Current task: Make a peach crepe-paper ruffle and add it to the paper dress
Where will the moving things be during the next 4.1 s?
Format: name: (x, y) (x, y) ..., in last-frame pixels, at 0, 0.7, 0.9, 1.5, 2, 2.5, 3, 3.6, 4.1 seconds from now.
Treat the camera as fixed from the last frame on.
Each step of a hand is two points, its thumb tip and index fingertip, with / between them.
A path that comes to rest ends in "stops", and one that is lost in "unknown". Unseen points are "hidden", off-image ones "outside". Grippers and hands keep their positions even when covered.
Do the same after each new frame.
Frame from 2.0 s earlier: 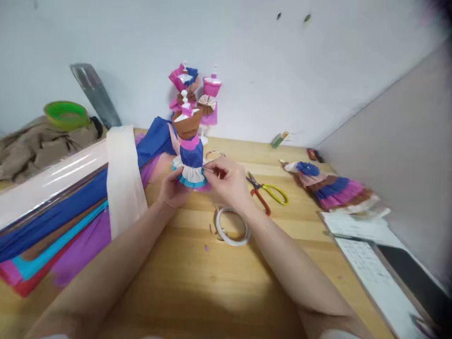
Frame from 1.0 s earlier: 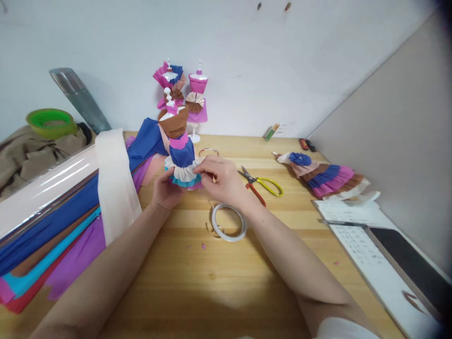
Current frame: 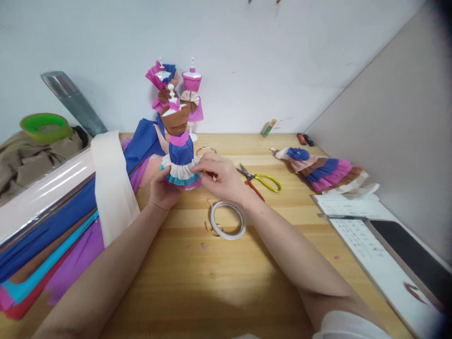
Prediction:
paper dress with brown bodice on mini mannequin: (181, 149) (183, 150) (184, 151) (186, 152) (189, 153) stops
left hand: (171, 166)/(176, 156) (166, 159)/(176, 149) (170, 161)/(177, 149) (169, 161)/(184, 154) (169, 163)/(186, 154) (180, 168)/(185, 163) (181, 168)/(186, 164) (185, 170)/(186, 160) (184, 168)/(184, 154)
right hand: (204, 173)/(189, 176) (203, 166)/(188, 169) (201, 164)/(191, 166) (192, 170)/(184, 171) (191, 176)/(185, 175) (190, 177)/(184, 180) (189, 177)/(186, 181) (193, 183)/(188, 186) (192, 146)/(197, 132)

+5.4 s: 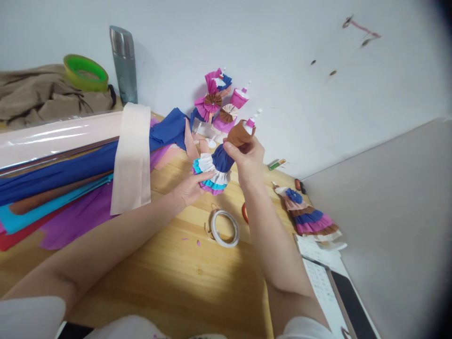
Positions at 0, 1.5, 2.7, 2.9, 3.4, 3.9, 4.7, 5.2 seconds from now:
paper dress with brown bodice on mini mannequin: (223, 157) (228, 144) (230, 146) (226, 147) (228, 147) (231, 144) (223, 146) (225, 146)
left hand: (217, 171)/(218, 157) (206, 176)/(209, 168) (217, 160)/(216, 155) (216, 163)/(213, 155) (205, 151)/(209, 148) (198, 148)/(207, 147) (191, 150)/(199, 149) (186, 154)/(199, 154)
right hand: (222, 143)/(230, 138) (236, 133)/(234, 124) (228, 146)/(229, 136) (228, 144)/(225, 141) (226, 154)/(228, 143) (231, 160)/(231, 141) (218, 166)/(219, 151) (225, 214)/(219, 208)

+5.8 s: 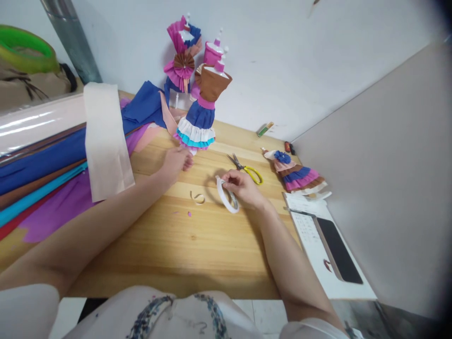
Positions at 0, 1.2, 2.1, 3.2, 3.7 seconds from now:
white double-sided tape roll: (227, 194) (197, 216) (188, 211) (182, 206) (180, 195)
left hand: (188, 150)/(191, 157) (197, 203)/(192, 216) (186, 211)/(183, 215) (179, 197)/(174, 207) (174, 187)/(171, 199)
right hand: (221, 183)/(222, 184) (206, 207)/(209, 207) (210, 203)/(203, 207) (208, 202)/(196, 194) (211, 197)/(212, 169)

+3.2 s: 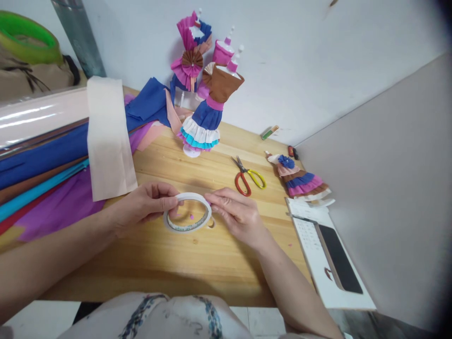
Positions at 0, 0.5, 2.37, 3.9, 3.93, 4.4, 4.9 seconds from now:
white double-sided tape roll: (188, 212) (182, 200) (166, 220) (190, 235) stops
wide cream crepe-paper strip: (110, 136) (110, 136) (110, 136) (115, 149) (112, 145) (154, 113) (161, 127)
left hand: (184, 201)/(178, 210) (180, 190)/(175, 202) (179, 248)/(182, 243) (90, 66)/(97, 73) (89, 64)/(97, 70) (89, 38)/(60, 19) outside/(68, 2)
right hand: (213, 206)/(201, 198) (216, 202)/(219, 174) (208, 197)/(205, 188) (175, 196)/(171, 198) (176, 195)/(171, 192) (172, 210)/(170, 158) (189, 183)/(190, 175)

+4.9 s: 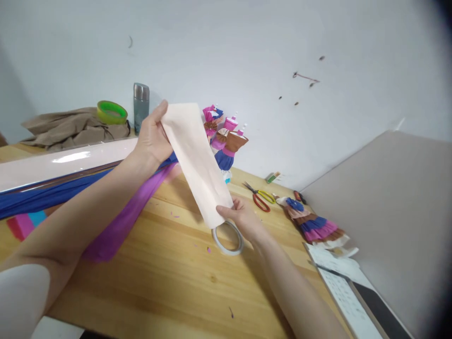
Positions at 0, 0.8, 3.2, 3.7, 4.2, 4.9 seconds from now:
wide cream crepe-paper strip: (198, 163) (154, 144) (119, 154) stops
peach crepe-paper strip: (192, 160) (192, 160) (192, 160) (195, 169) (217, 199) (246, 212)
left hand: (167, 102)/(174, 107) (145, 113)/(135, 98) unknown
right hand: (214, 208)/(211, 204) (221, 254)/(206, 245) (196, 246)/(186, 237) (197, 245)/(190, 238) (209, 217)/(230, 174) (284, 222)/(293, 228)

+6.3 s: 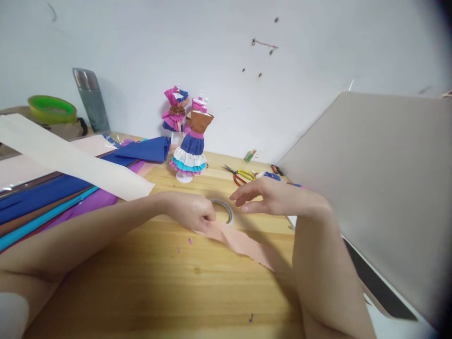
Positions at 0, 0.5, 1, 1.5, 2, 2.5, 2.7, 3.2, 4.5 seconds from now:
white double-sided tape roll: (221, 212) (221, 212) (222, 210) (221, 207) (175, 207) (167, 204) (167, 209) (170, 201) (171, 206)
peach crepe-paper strip: (244, 244) (265, 209) (299, 216) (295, 218) (218, 218) (206, 217) (202, 222) (207, 221) (188, 224)
left hand: (209, 233)/(198, 227) (197, 193)/(195, 198) (209, 209)/(207, 214) (206, 212)/(204, 213) (182, 200)/(175, 210) (181, 197)/(173, 211) (183, 201)/(179, 214) (183, 200)/(180, 211) (185, 214)/(184, 219)
right hand: (239, 211)/(231, 207) (244, 198)/(248, 201) (270, 181)/(260, 183) (278, 183)/(264, 185) (208, 207)/(219, 213) (197, 201)/(201, 203) (187, 204)/(191, 202) (190, 202)/(200, 203) (190, 212)/(195, 222)

